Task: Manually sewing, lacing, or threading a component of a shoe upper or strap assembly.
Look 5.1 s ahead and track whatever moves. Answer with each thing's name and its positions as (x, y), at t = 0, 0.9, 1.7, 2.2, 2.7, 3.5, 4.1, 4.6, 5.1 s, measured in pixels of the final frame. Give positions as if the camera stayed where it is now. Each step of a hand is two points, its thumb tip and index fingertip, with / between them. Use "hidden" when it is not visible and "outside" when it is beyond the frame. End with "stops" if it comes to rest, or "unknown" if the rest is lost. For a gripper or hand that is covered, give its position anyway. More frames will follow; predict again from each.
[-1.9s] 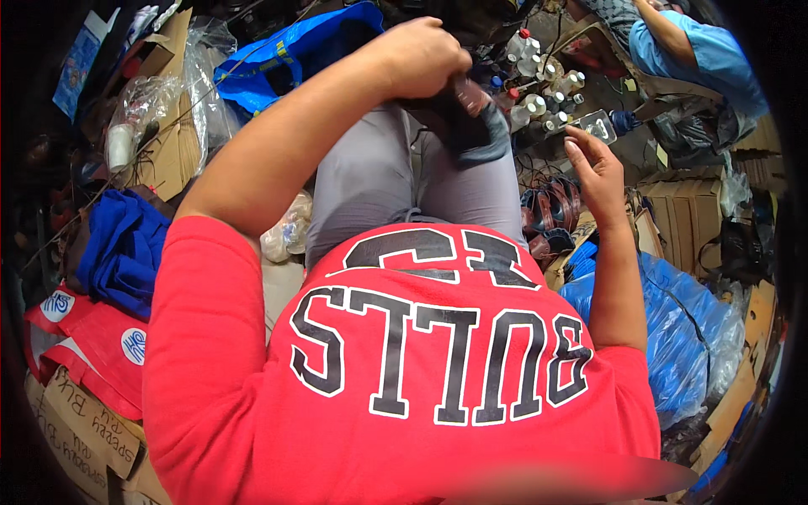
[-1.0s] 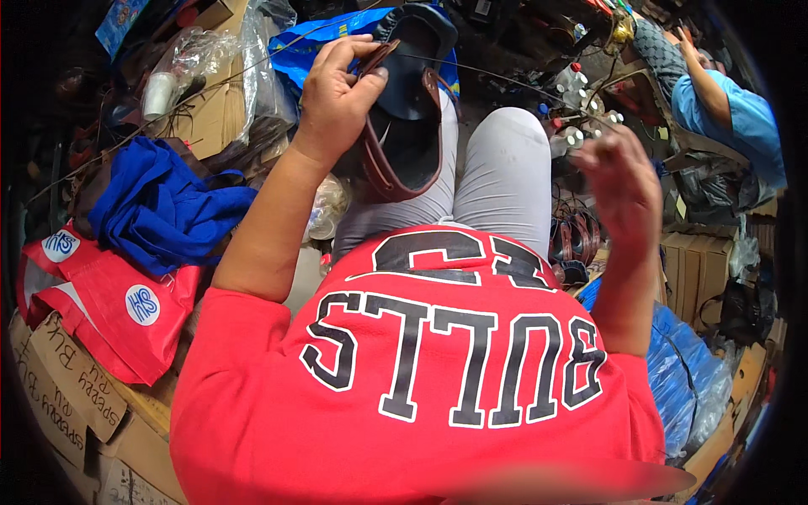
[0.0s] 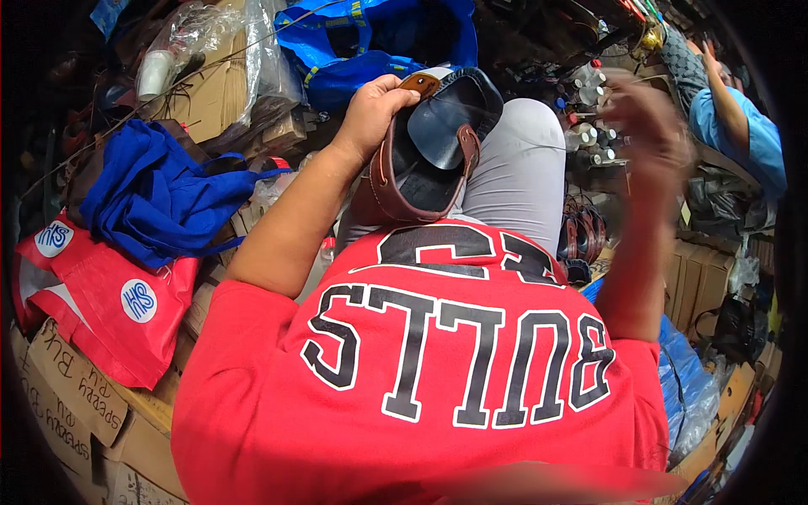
brown and navy leather shoe upper: (432, 143) (427, 145) (442, 132) (468, 117) (444, 135) (445, 121) (402, 116) (407, 95) (415, 96)
needle with dark thread: (609, 101) (442, 110) (476, 103) (467, 95) (458, 88) (469, 78) (452, 116) (444, 90) (459, 105)
left hand: (417, 93)/(419, 97) (414, 92)/(414, 101) (435, 106)/(440, 85) (453, 120)/(465, 94) (433, 94)/(436, 83) (448, 83)/(446, 73) (426, 76)/(448, 88) (428, 97)/(447, 86) (446, 107)/(435, 100)
right hand: (627, 129)/(625, 102) (458, 124)/(449, 110) (472, 112)/(468, 96) (496, 112)/(490, 96) (474, 103)/(469, 89) (477, 85)/(477, 77) (555, 124)/(549, 110) (450, 111)/(444, 106) (480, 126)/(473, 123)

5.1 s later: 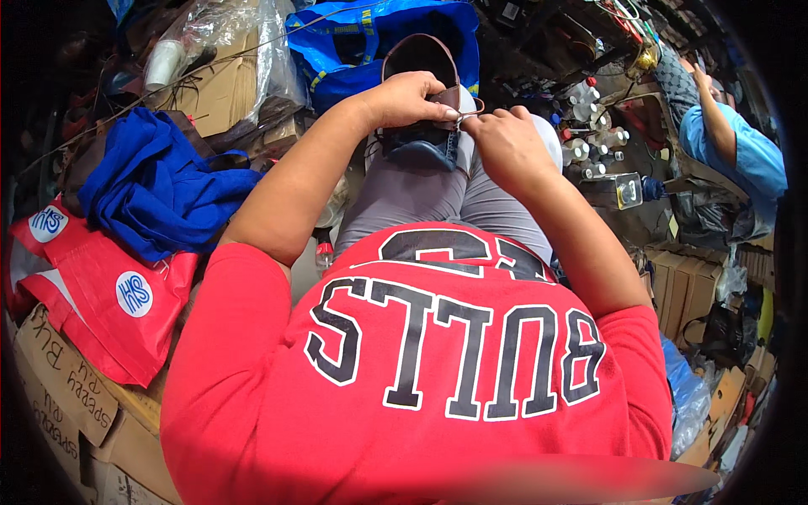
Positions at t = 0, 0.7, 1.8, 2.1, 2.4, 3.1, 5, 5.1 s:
brown and navy leather shoe upper: (422, 106) (407, 108) (434, 122) (427, 121) (436, 61) (441, 75) (515, 139) (515, 139)
needle with dark thread: (465, 117) (554, 107) (472, 139) (557, 74) (576, 132) (561, 164) (545, 163) (545, 163)
left hand: (451, 119)/(440, 111) (432, 119)/(427, 117) (452, 96)/(466, 99) (461, 97)/(465, 98) (461, 41)/(453, 48) (463, 27)/(466, 24) (514, 151)/(529, 151) (513, 151)/(530, 151)
right hand: (483, 138)/(476, 135) (596, 104)/(580, 106) (494, 137)/(493, 109) (584, 52)/(559, 41) (634, 124)/(605, 144) (573, 175)/(575, 167) (556, 173)/(551, 165) (556, 173)/(551, 165)

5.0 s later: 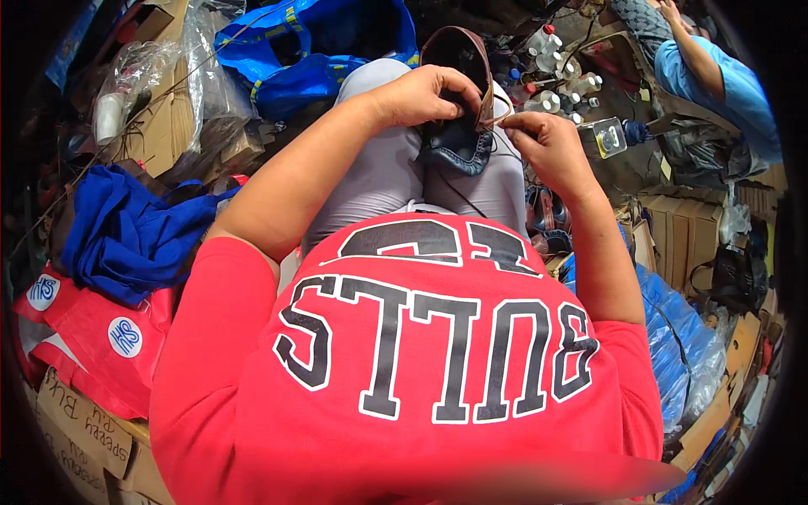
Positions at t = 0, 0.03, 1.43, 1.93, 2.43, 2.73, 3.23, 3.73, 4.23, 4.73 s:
needle with dark thread: (497, 122) (498, 122) (508, 126) (497, 126) (485, 123) (475, 124) (455, 127) (343, 112) (126, 99) (450, 108)
left hand: (459, 116)/(477, 113) (458, 117)/(478, 113) (488, 117)/(504, 110) (481, 120)/(494, 113) (475, 122)/(484, 111) (466, 123)/(465, 116) (446, 131)/(449, 125) (332, 115)/(333, 116) (101, 89)/(86, 98) (441, 116)/(451, 109)
right hand: (512, 132)/(505, 124) (512, 132)/(505, 124) (515, 127)/(505, 120) (507, 131)/(506, 125) (491, 129)/(493, 126) (481, 140)/(492, 69) (469, 139)/(469, 92) (476, 133)/(474, 89) (479, 134)/(469, 87) (486, 132)/(489, 98)

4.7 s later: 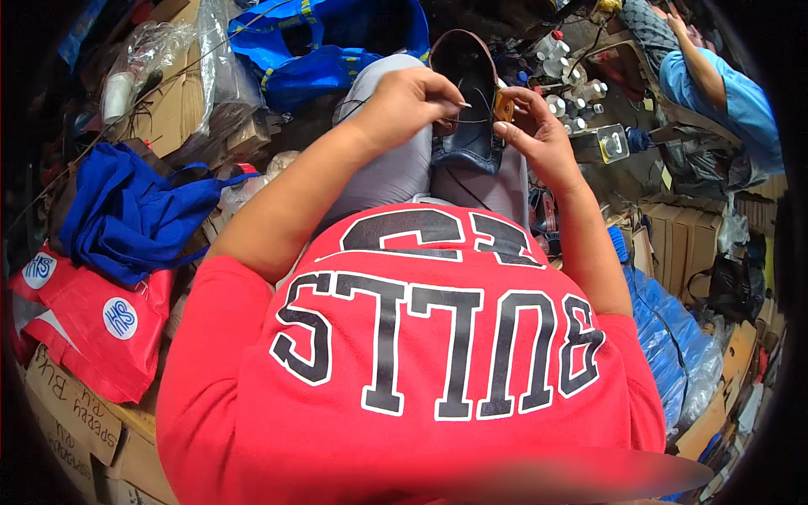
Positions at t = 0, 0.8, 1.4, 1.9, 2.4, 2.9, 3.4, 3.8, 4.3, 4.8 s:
brown and navy leather shoe upper: (466, 104) (473, 107) (474, 107) (469, 107) (467, 105) (462, 106) (467, 108) (464, 108) (481, 115) (485, 118)
needle with dark thread: (463, 104) (489, 119) (492, 121) (508, 128) (524, 111) (531, 159) (523, 148) (497, 132) (521, 137) (527, 143)
left hand: (453, 111)/(464, 105) (470, 118)/(482, 115) (473, 118)/(483, 117) (501, 126)/(484, 85) (488, 110)/(482, 106) (472, 119)/(460, 111) (476, 124)/(471, 114) (473, 126)/(469, 114) (498, 132)/(507, 121) (501, 132)/(517, 126)
right hand: (497, 129)/(500, 96) (512, 131)/(514, 96) (513, 132)/(514, 97) (511, 135)/(511, 126) (529, 107)/(528, 110) (534, 167)/(541, 168) (532, 154)/(528, 139) (504, 135)/(503, 129) (529, 149)/(525, 138) (530, 144)/(524, 140)

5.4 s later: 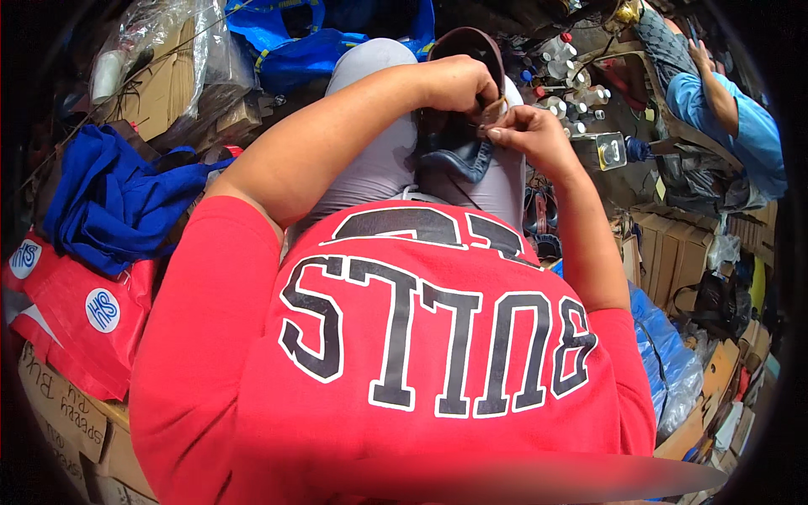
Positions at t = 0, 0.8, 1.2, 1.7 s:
needle with dark thread: (482, 129) (418, 111) (376, 103) (212, 16)
left hand: (470, 120)/(487, 112) (467, 123)/(469, 118) (369, 106)/(370, 104) (201, 14)/(205, 21)
right hand: (493, 135)/(495, 133) (489, 136)/(496, 106) (486, 137)/(484, 87) (481, 140)/(476, 88)

